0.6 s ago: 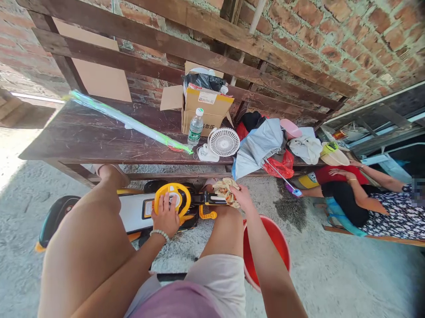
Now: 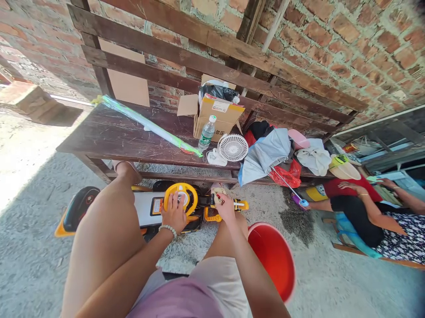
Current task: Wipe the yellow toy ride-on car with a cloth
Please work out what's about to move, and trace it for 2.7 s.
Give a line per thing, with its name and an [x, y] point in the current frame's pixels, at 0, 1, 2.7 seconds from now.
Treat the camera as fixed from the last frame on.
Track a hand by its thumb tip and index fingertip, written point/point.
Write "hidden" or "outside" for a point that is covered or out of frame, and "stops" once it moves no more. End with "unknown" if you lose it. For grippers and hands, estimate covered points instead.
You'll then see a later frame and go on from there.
beige patterned cloth: [217, 191] [209, 192] [255, 205]
right hand: [218, 201]/[217, 195] [209, 200]/[207, 193] [253, 201]/[254, 200]

